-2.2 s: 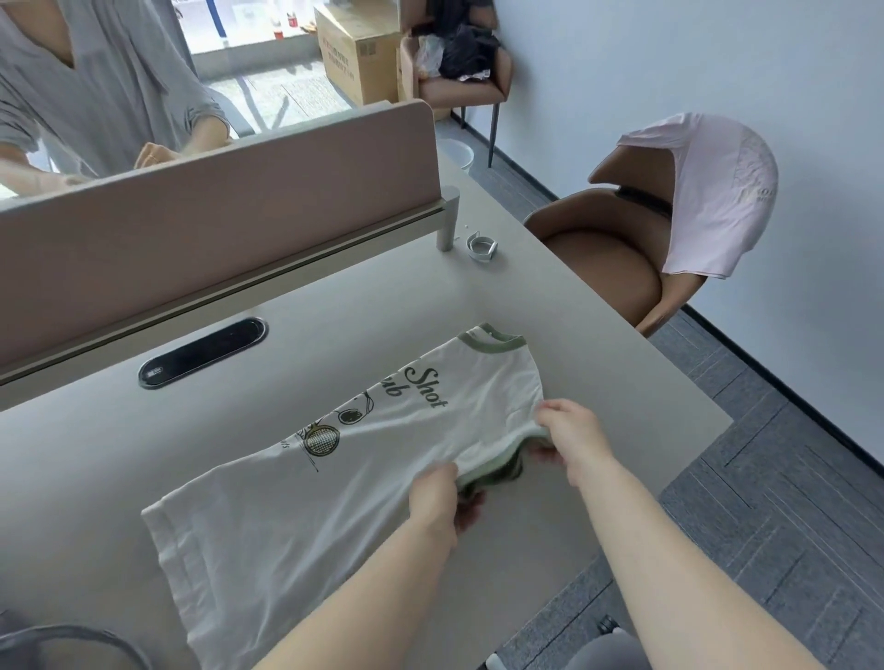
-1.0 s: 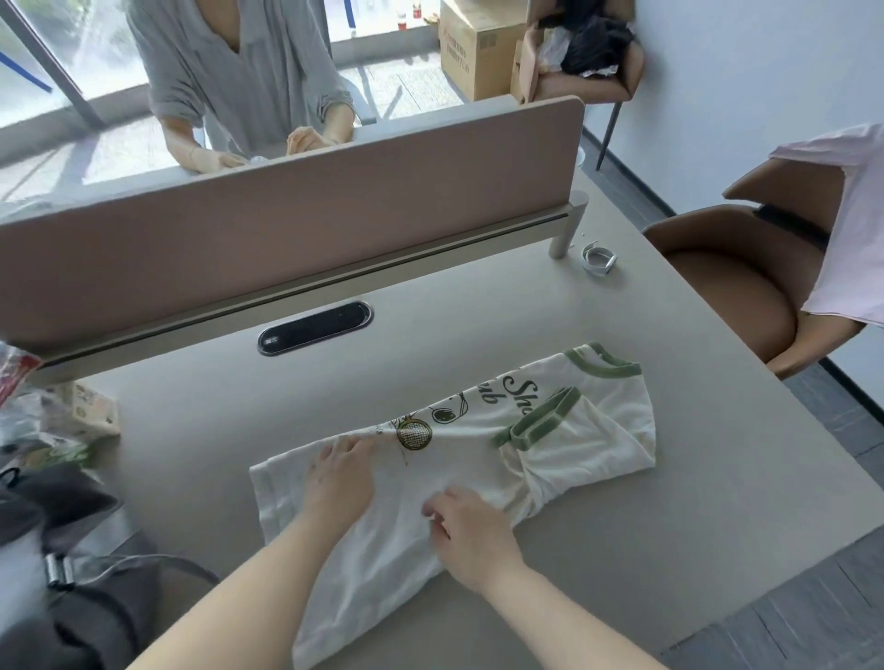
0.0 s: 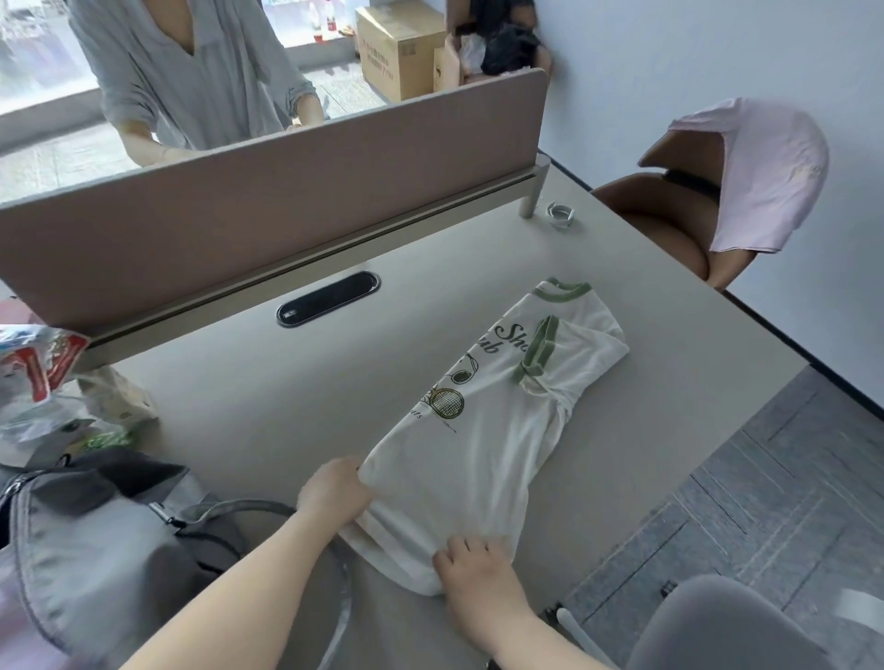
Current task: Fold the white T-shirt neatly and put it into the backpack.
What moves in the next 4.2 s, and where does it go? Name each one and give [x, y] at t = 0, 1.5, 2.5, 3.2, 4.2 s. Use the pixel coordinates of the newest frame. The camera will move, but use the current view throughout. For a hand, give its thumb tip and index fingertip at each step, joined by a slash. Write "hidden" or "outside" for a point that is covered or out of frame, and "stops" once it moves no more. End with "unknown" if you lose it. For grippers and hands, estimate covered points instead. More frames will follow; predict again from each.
white T-shirt with green trim: [483, 428] [532, 386] [554, 387] [551, 378] outside
left hand: [361, 487]/[359, 490] [450, 469]/[459, 423] [504, 340]/[489, 351] [502, 367]/[496, 379] outside
right hand: [465, 658]/[457, 606] [534, 497]/[529, 473] [605, 376]/[602, 371] [578, 392]/[577, 384] outside

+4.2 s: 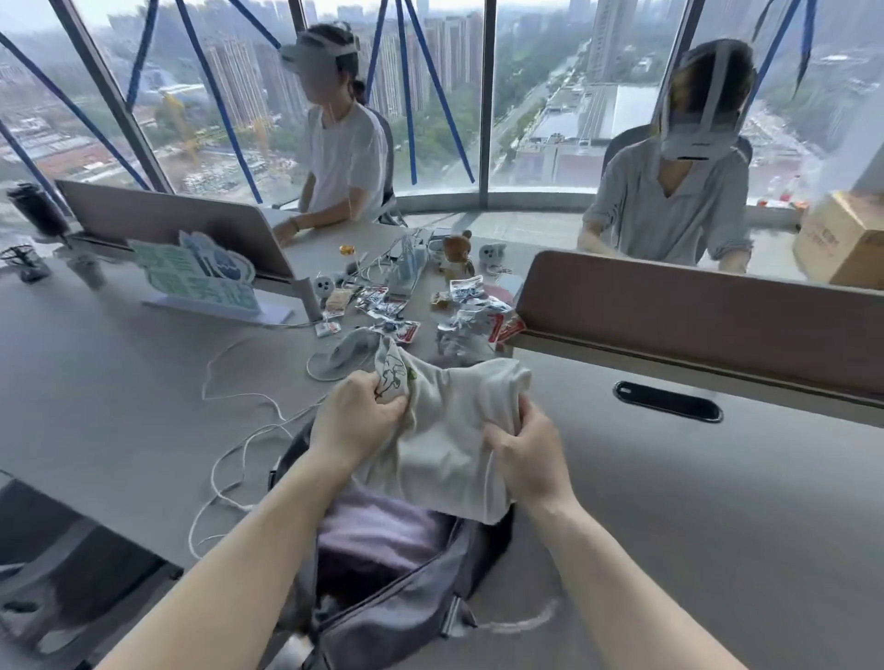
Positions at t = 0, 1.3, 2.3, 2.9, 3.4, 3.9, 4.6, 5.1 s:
white T-shirt with green trim: [442, 431] [422, 465] [414, 469] [414, 477] [420, 477] [414, 499] stops
gray backpack: [394, 560] [382, 510] [399, 505] [395, 508] [390, 503] [397, 508] [446, 587] [446, 587]
left hand: [404, 391]/[384, 411] [437, 516]/[456, 473] [334, 415]/[342, 411] [349, 439]/[362, 428] [400, 537]/[422, 515] [482, 541]/[493, 536] outside unknown
right hand: [488, 432]/[482, 408] [520, 433]/[510, 416] [377, 518]/[384, 491] [394, 511]/[404, 499] [437, 553]/[453, 569] [520, 591]/[522, 583] outside unknown

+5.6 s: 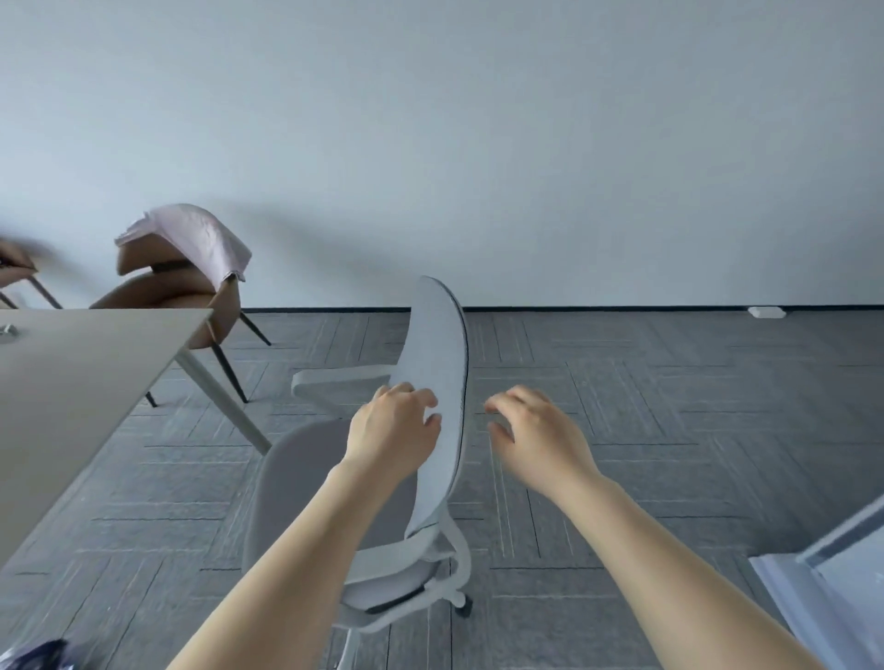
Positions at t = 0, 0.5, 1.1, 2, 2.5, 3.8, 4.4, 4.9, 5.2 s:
gray office chair: [380, 483] [380, 483] [399, 464] [363, 462] [299, 468] [127, 578] [115, 568] [176, 629] [176, 629]
left hand: [435, 402]/[435, 391] [477, 306]/[470, 300] [472, 317]/[446, 321] [424, 328]/[403, 344] [338, 345]/[317, 369] [21, 470]/outside outside outside outside
right hand: [495, 416]/[488, 403] [533, 316]/[524, 310] [487, 290]/[471, 285] [417, 307]/[403, 308] [336, 317]/[328, 314] [65, 436]/[79, 419] [19, 429]/[34, 417] outside outside

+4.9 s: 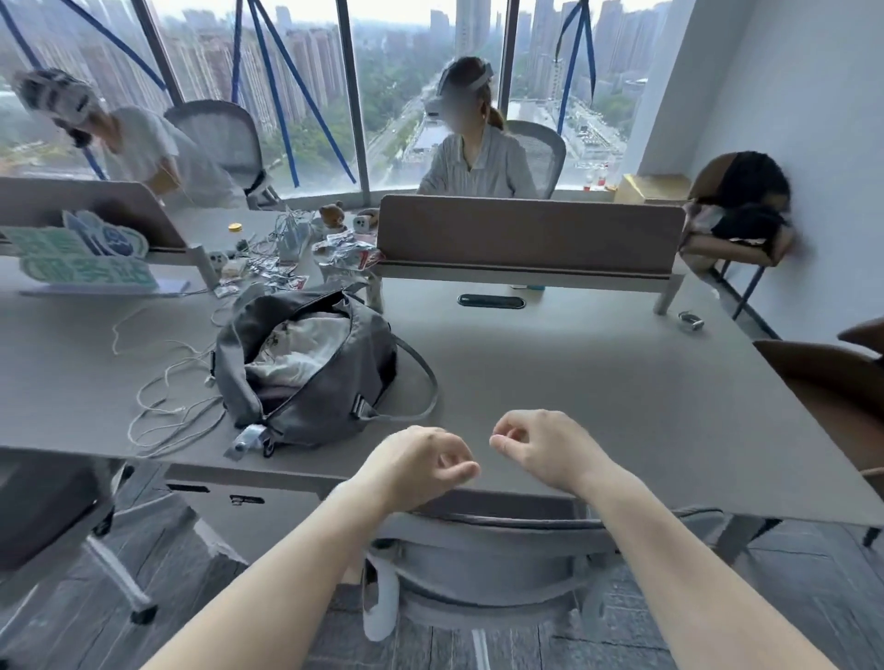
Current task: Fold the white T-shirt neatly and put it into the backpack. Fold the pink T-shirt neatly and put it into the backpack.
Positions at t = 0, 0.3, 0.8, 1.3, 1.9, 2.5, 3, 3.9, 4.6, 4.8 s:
gray backpack: [304, 367] [304, 367] [312, 363] [330, 346] [562, 383] [532, 370] [540, 387] [584, 380] stops
left hand: [477, 467]/[470, 466] [337, 385]/[339, 385] [247, 328]/[226, 324] [281, 283]/[280, 292] [480, 291]/[481, 297] [454, 301]/[455, 309] [540, 322]/[537, 310] outside outside outside
right hand: [493, 437]/[495, 442] [404, 389]/[412, 397] [338, 341]/[364, 359] [398, 298]/[399, 316] [662, 287]/[652, 310] [627, 308]/[622, 326] [639, 351]/[645, 370] outside outside outside

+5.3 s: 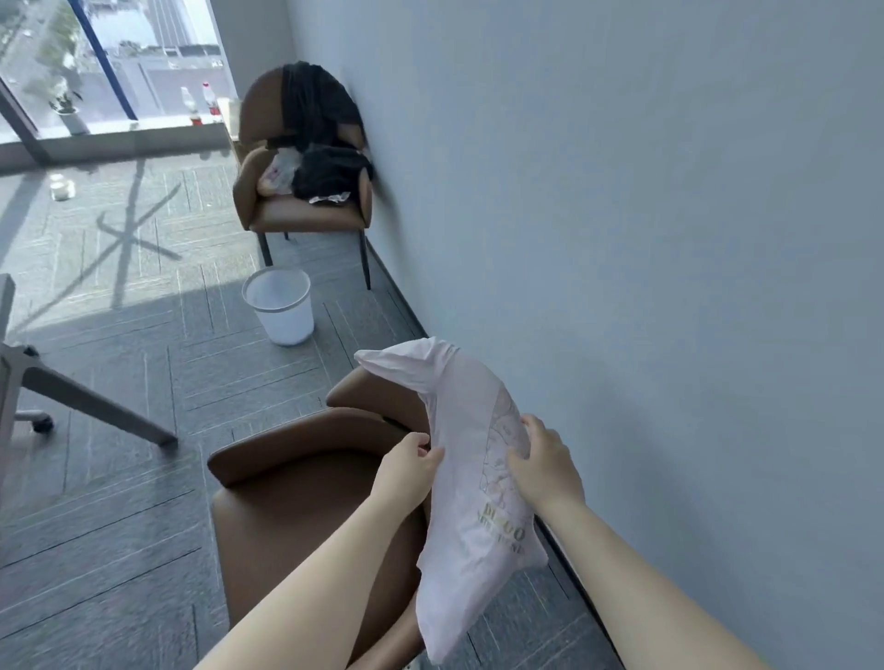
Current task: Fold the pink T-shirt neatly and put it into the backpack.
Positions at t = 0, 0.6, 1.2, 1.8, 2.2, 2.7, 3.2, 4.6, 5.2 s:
pink T-shirt: [474, 477] [479, 497] [474, 484] [213, 582] outside outside outside outside outside
left hand: [441, 445]/[432, 436] [461, 398]/[451, 415] [469, 362]/[461, 377] outside unknown
right hand: [512, 448]/[520, 417] [521, 438]/[534, 444] [498, 434]/[497, 431] [118, 626]/outside unknown

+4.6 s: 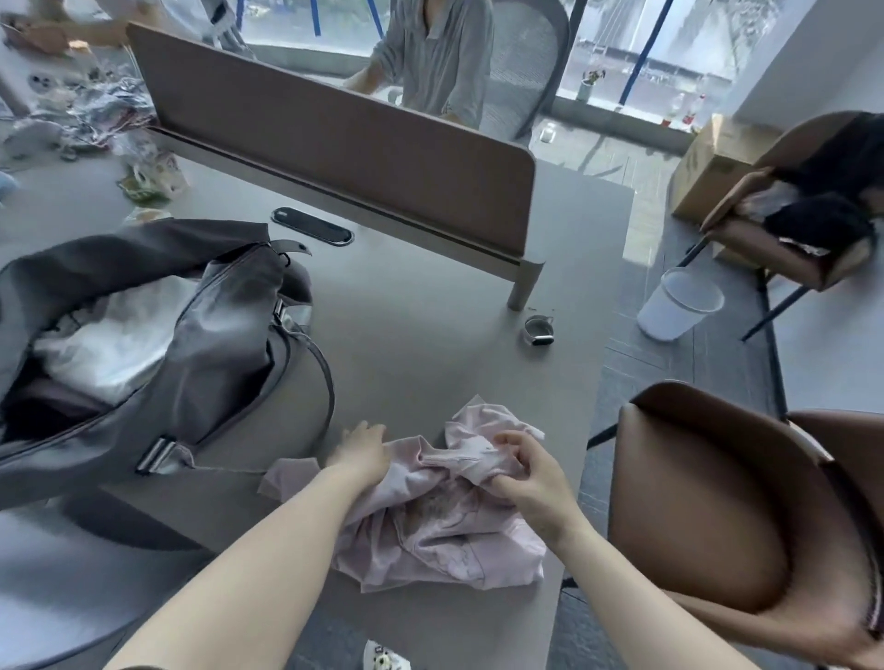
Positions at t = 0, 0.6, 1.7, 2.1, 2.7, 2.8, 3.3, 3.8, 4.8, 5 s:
pink T-shirt: [435, 511] [437, 500] [542, 524] [530, 529] [541, 466] [547, 467] [569, 453] [619, 412] [651, 406] [626, 429]
left hand: [380, 446]/[381, 430] [393, 450]/[375, 446] [500, 355]/[517, 358] [524, 370]/[499, 380] [504, 337]/[509, 318] [505, 317]/[509, 313] [537, 249]/[553, 251] [516, 279]/[508, 298] [497, 412]/[443, 416] [484, 451]/[470, 461]
right hand: [486, 480]/[488, 444] [511, 441]/[539, 448] [516, 374]/[535, 352] [524, 388]/[535, 387] [589, 290]/[598, 267] [586, 296]/[602, 286] [665, 215]/[707, 229] [724, 62]/[753, 80] outside outside

